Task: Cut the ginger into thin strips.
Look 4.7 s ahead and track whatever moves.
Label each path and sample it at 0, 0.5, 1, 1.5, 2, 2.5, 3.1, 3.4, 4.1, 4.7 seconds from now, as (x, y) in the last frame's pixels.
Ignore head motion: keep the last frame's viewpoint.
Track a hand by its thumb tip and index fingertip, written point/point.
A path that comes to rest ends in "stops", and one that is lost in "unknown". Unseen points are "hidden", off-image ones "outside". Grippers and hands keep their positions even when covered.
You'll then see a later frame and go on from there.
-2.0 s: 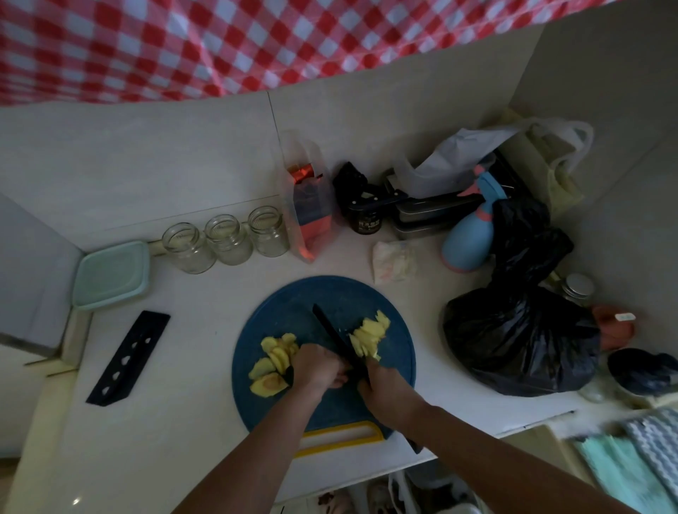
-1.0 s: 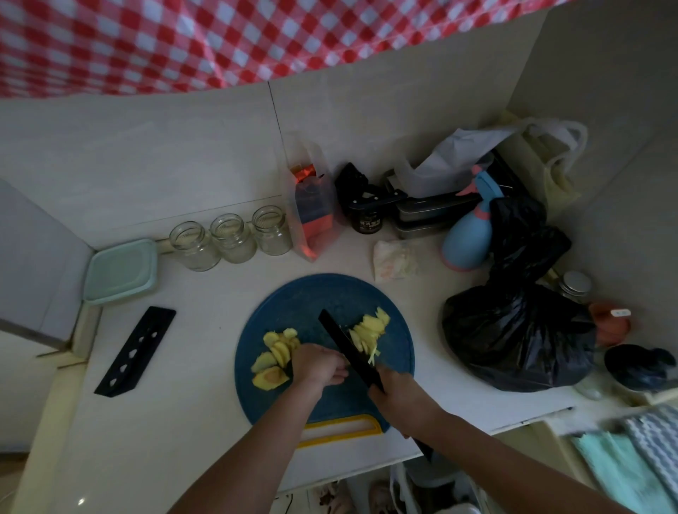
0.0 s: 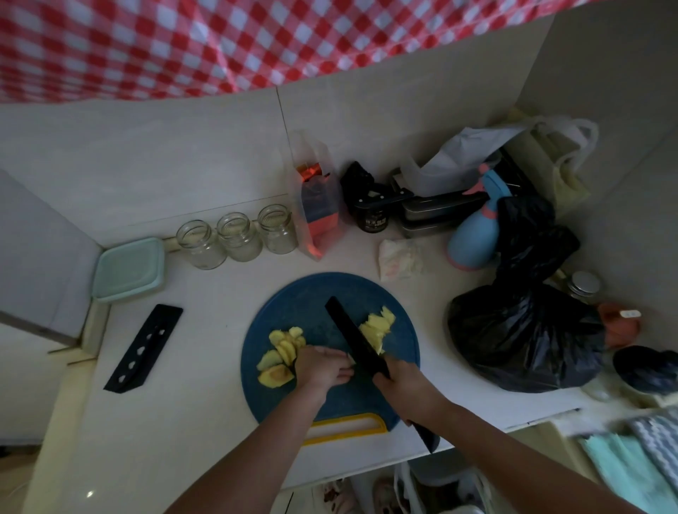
black kitchen knife: (366, 354) (364, 363) (355, 361) (370, 352) (383, 331) (385, 336) (434, 339) (433, 343) (351, 347) (347, 346)
left hand: (351, 360)/(347, 358) (350, 363)/(337, 355) (344, 364)/(338, 354) (351, 362)/(336, 350) (306, 310)/(312, 301) (388, 377)/(398, 329) (379, 347)/(371, 308) (323, 306)/(322, 297) (279, 372)/(275, 350) (278, 372)/(275, 369)
right hand: (374, 370)/(379, 376) (375, 381)/(378, 385) (366, 385)/(370, 386) (376, 368)/(381, 376) (391, 347)/(407, 365) (398, 346)/(403, 344) (453, 340)/(463, 340) (436, 347)/(469, 367) (351, 356)/(365, 371) (348, 356)/(362, 373)

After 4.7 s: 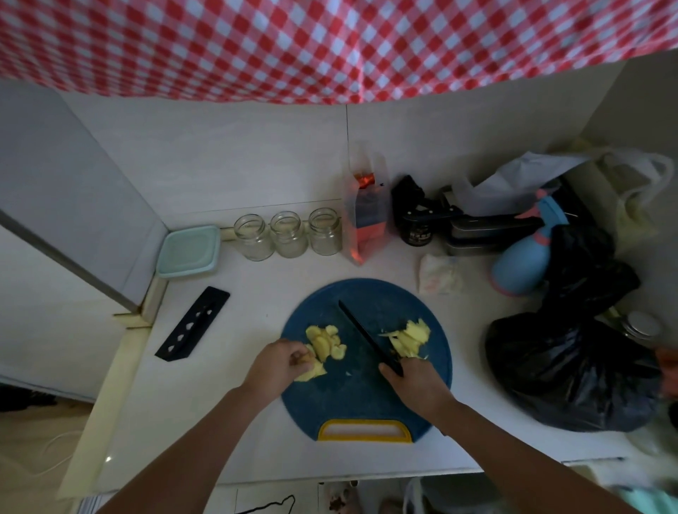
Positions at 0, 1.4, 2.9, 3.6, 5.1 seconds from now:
black kitchen knife: (380, 351) (381, 353) (397, 360) (397, 359) (392, 355)
stack of large ginger slices: (310, 370) (310, 370) (360, 367) stops
small ginger slice: (307, 353) (308, 351) hidden hidden (356, 340)
left hand: (312, 366)/(309, 362) (308, 351)/(307, 344) (363, 370)/(355, 352) (316, 351)/(331, 328) (355, 338)/(351, 338)
right hand: (381, 361)/(392, 380) (382, 363)/(394, 381) (400, 373)/(413, 388) (399, 371)/(417, 391) (396, 366)/(404, 380)

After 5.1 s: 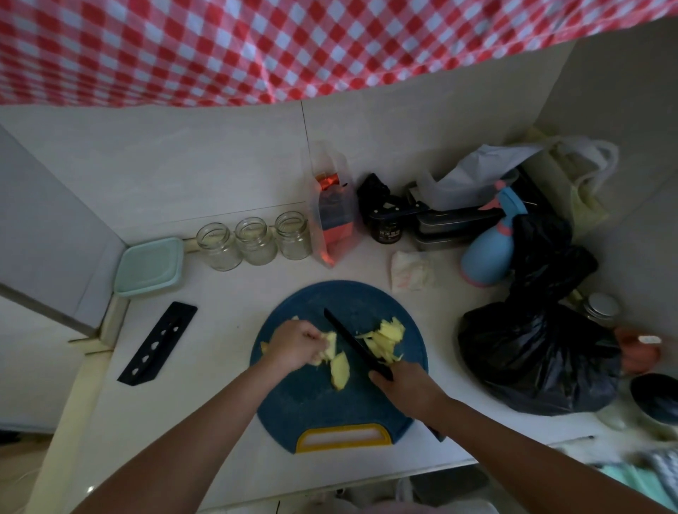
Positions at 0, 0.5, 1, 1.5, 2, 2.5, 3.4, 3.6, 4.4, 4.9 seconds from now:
black kitchen knife: (368, 357) (369, 367) (371, 368) (376, 369) (373, 370) (372, 367) (369, 371) (366, 366) stops
stack of large ginger slices: (340, 371) (340, 371) (349, 363) (347, 359) (349, 361) (350, 359) (345, 361) stops
small ginger slice: (329, 344) (338, 360) hidden hidden hidden hidden hidden hidden hidden hidden
left hand: (328, 343)/(324, 343) (338, 357)/(327, 370) (350, 372)/(340, 355) (346, 365)/(347, 339) (347, 384)/(343, 356) (346, 363)/(344, 346) (344, 364)/(344, 354) stops
right hand: (371, 368)/(381, 381) (367, 378)/(383, 402) (369, 380)/(391, 405) (375, 379)/(393, 403) (373, 376)/(392, 404) (374, 374)/(390, 406) (369, 373)/(384, 409) (369, 370)/(383, 400) (370, 377)/(384, 405) (365, 372)/(380, 408)

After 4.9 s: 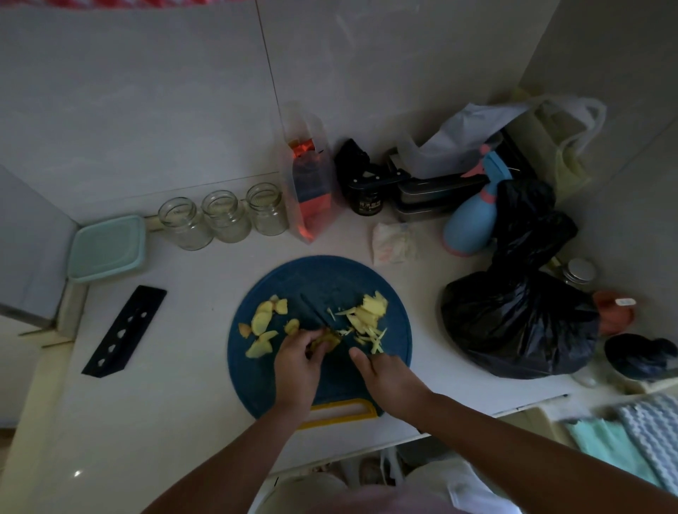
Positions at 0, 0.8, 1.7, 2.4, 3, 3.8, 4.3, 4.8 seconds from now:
black kitchen knife: (347, 341) (354, 339) (344, 345) (341, 334) (341, 344) (330, 335) (352, 335) (347, 342)
right hand: (349, 349)/(365, 383) (358, 338)/(375, 372) (350, 344)/(369, 381) (347, 330)/(354, 363) (349, 344)/(366, 386) (332, 336)/(340, 363) (359, 334)/(370, 374) (354, 343)/(371, 383)

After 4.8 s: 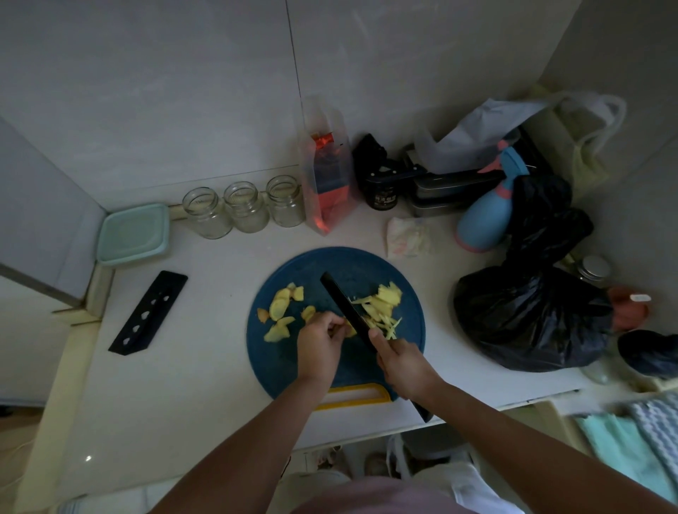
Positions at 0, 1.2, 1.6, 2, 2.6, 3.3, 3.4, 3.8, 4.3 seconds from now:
black kitchen knife: (361, 329) (362, 320) (358, 327) (355, 330) (349, 329) (357, 328) (356, 328) (356, 328) (350, 316)
right hand: (369, 329)/(384, 368) (369, 317)/(378, 348) (365, 325)/(379, 360) (362, 330)/(377, 370) (354, 331)/(365, 365) (363, 324)/(367, 360) (365, 325)/(367, 361) (361, 326)/(364, 363) (354, 313)/(354, 346)

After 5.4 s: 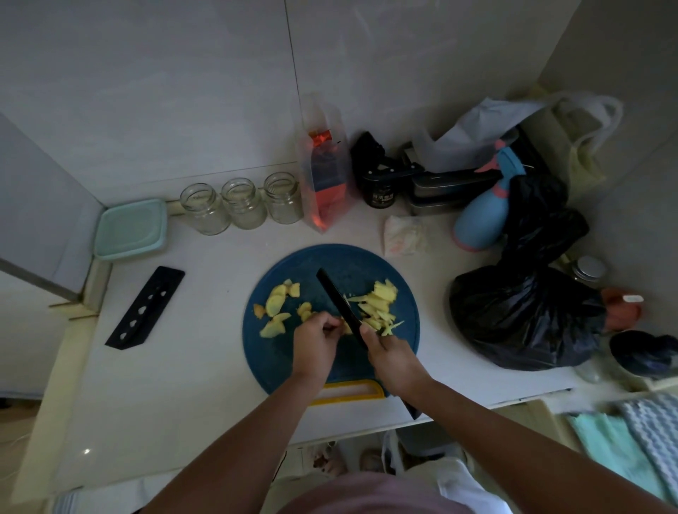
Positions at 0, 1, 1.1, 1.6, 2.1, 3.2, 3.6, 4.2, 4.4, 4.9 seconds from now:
black kitchen knife: (355, 325) (344, 320) (344, 320) (350, 321) (342, 317) (353, 330) (353, 330) (337, 312) (346, 315) (351, 319)
right hand: (361, 323)/(371, 364) (346, 319)/(346, 353) (346, 319)/(346, 352) (357, 319)/(358, 352) (346, 314)/(347, 349) (359, 327)/(366, 366) (356, 329)/(364, 366) (345, 309)/(344, 341) (354, 308)/(358, 342) (359, 319)/(369, 355)

